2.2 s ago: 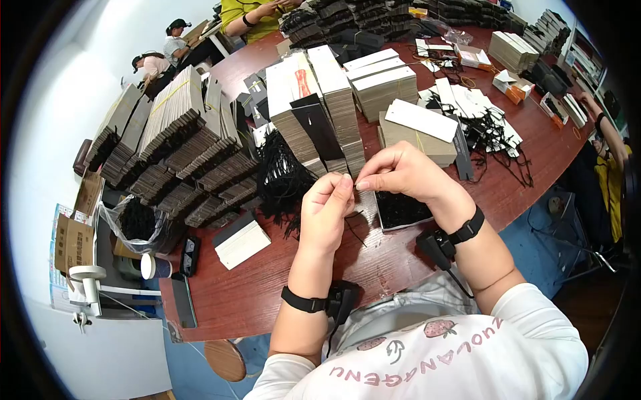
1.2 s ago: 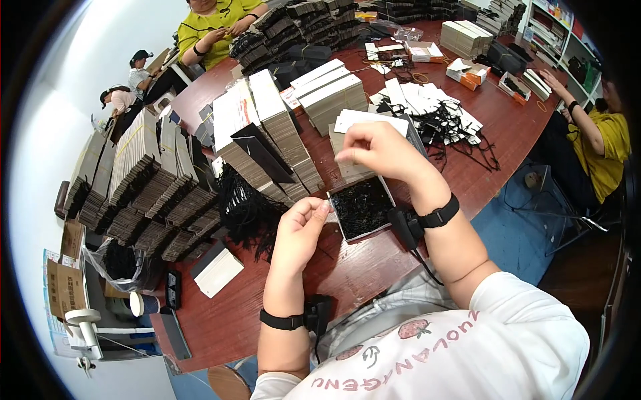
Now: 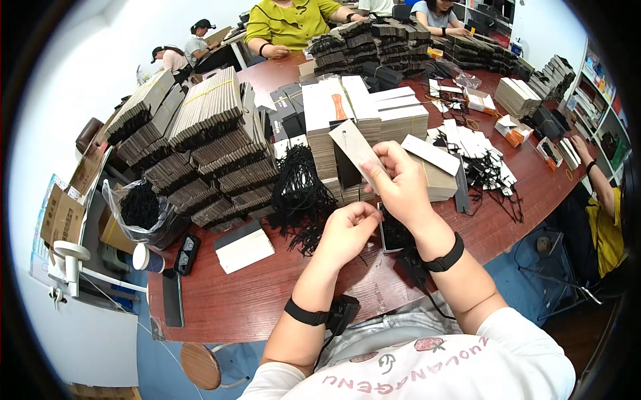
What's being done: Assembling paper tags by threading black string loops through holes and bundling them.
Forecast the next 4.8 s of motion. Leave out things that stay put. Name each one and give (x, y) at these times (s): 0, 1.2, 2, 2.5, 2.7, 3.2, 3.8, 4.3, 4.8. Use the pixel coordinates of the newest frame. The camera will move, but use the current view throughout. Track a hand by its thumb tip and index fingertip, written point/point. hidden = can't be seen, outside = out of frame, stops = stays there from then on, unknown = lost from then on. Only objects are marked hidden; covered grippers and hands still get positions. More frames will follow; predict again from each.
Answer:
gray paper hang tag: (357, 151) (342, 157) (340, 164) (341, 165) (345, 163) (356, 161) (343, 199) (346, 185) (371, 189)
black string loop: (381, 215) (340, 168) (338, 170) (338, 170) (337, 172) (330, 171) (335, 173) (345, 166) (390, 170)
left hand: (377, 217)/(381, 217) (349, 190)/(333, 167) (352, 191)/(330, 168) (349, 193)/(333, 170) (348, 194)/(339, 178) (322, 191)/(325, 195) (335, 194)/(338, 201) (343, 194)/(346, 195) (360, 197)/(360, 195)
right hand: (366, 164)/(369, 160) (359, 180)/(362, 168) (358, 183)/(359, 172) (357, 186)/(360, 179) (362, 181)/(367, 175) (381, 176)/(379, 167) (342, 171)/(338, 169) (355, 150)/(351, 160) (418, 157)/(416, 142)

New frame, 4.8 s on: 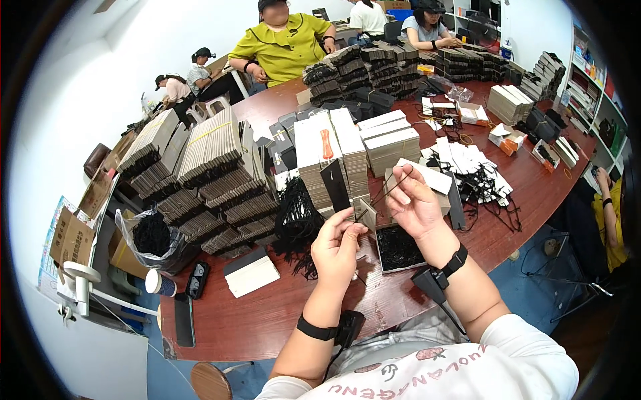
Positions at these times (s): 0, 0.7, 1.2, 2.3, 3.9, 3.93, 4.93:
gray paper hang tag: (366, 215) hidden hidden (371, 230) (359, 233) (359, 233) (369, 231)
black string loop: (382, 196) (370, 220) (360, 220) (399, 201) (375, 219) (375, 218) (385, 211)
left hand: (355, 223)/(355, 221) (359, 229)/(360, 225) (363, 234)/(363, 229) (386, 241)/(370, 210) (372, 234)/(366, 217) (371, 234)/(366, 217) (379, 234)/(374, 216)
right hand: (408, 181)/(404, 167) (366, 227)/(353, 218) (369, 238)/(360, 232) (420, 184)/(415, 174) (384, 205)/(379, 203) (383, 204)/(378, 201) (396, 195)/(389, 192)

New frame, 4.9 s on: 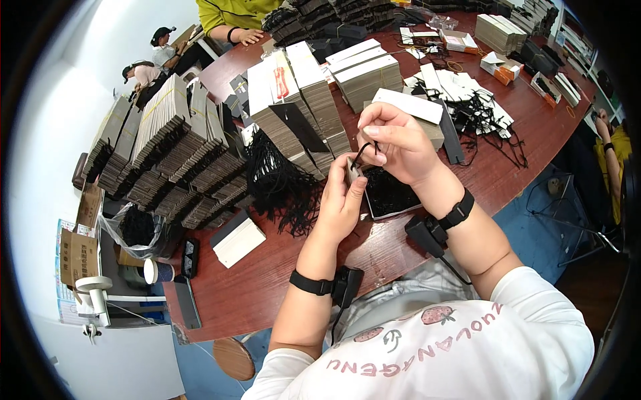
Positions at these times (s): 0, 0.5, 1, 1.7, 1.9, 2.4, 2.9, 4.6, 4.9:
gray paper hang tag: (352, 174) (334, 173) (340, 176) (345, 176) (340, 175) (348, 170) (365, 166) hidden hidden
black string loop: (365, 149) (350, 160) (349, 162) (357, 162) (354, 156) (357, 158) (398, 125) hidden hidden
black string loop: hidden hidden hidden hidden hidden hidden hidden (274, 165) (341, 168)
left hand: (363, 176)/(356, 156) (351, 174)/(334, 149) (358, 179)/(335, 152) (363, 178)/(346, 154) (356, 174)/(339, 152) (353, 173)/(347, 159) (367, 179)/(360, 172) (284, 166)/(281, 169) (342, 175)/(340, 173)
right hand: (374, 129)/(365, 125) (359, 143)/(355, 146) (354, 151)/(382, 157) (359, 141)/(381, 157) (357, 134)/(382, 149) (360, 132)/(384, 147) (402, 98)/(413, 118) (363, 144)/(359, 143) (336, 158)/(338, 178)

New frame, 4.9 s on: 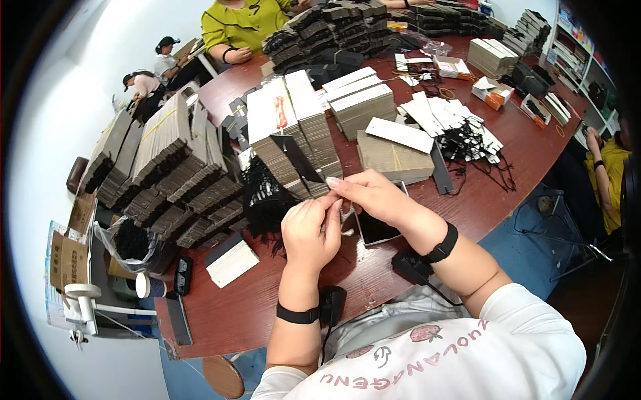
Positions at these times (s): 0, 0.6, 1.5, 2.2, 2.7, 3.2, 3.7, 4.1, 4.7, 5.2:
black string loop: (335, 196) (335, 197) (340, 198) (323, 167) (340, 185) (333, 186) (332, 178) (338, 174) (337, 176) (329, 177)
left hand: (337, 203)/(335, 201) (331, 195)/(332, 191) (294, 210)/(308, 211) (246, 198)/(256, 201) (328, 194)/(341, 196) (314, 189)/(334, 195) (317, 186)/(330, 182) (329, 192)/(334, 182) (330, 194)/(341, 192) (323, 188)/(332, 188)
right hand: (332, 186)/(333, 205) (342, 188)/(333, 188) (375, 183)/(363, 178) (396, 126)/(376, 134) (346, 184)/(331, 188) (344, 184)/(326, 187) (335, 185)/(323, 186) (339, 182)/(327, 186) (338, 187)/(326, 192) (374, 213)/(372, 205)

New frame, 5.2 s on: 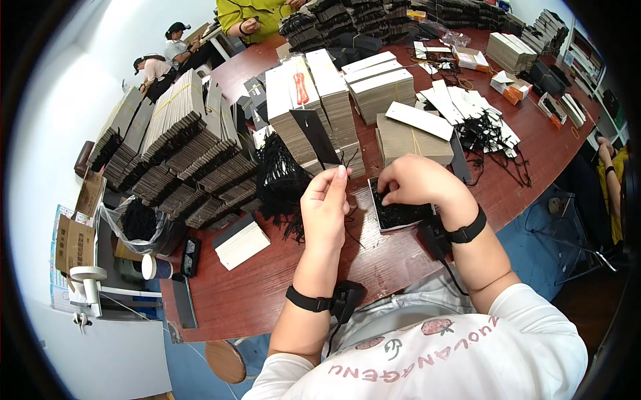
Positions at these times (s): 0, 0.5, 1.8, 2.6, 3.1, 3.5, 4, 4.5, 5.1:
black string loop: (346, 160) (350, 163) (350, 164) (352, 164) (353, 164) (351, 165) (366, 171) (352, 191) (355, 168)
small black safety pin: hidden (372, 169) (367, 153) (366, 159) (359, 167) (357, 165) (365, 175) hidden hidden
left hand: (339, 171)/(348, 171) (344, 172)/(353, 174) (347, 173)/(355, 175) (346, 174)/(355, 176) (346, 173)/(354, 176) (349, 175)/(356, 175) (356, 181)/(363, 184) (345, 178)/(349, 178) (351, 177)/(350, 175)
right hand: (389, 199)/(387, 191) (378, 164)/(381, 163) (375, 145)/(374, 147) (372, 154)/(369, 152) (364, 167)/(358, 165) (363, 165)/(353, 162) (373, 161)/(365, 165) (358, 203)/(357, 196) (360, 178)/(360, 173)

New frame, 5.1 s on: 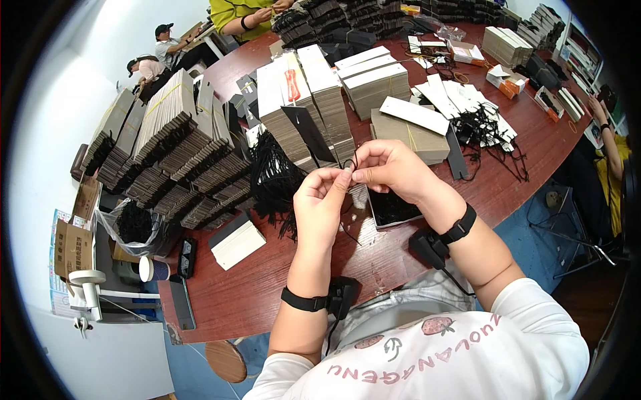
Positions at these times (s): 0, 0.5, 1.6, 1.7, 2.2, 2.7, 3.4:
black string loop: (351, 165) (351, 163) (354, 164) (355, 164) (357, 163) (361, 157) (349, 167)
right hand: (355, 175)/(356, 170) (354, 169)/(357, 168) (360, 167)/(366, 166) (360, 165)/(367, 164) (361, 168)/(369, 165) (359, 174)/(370, 170) (363, 151)/(370, 145)

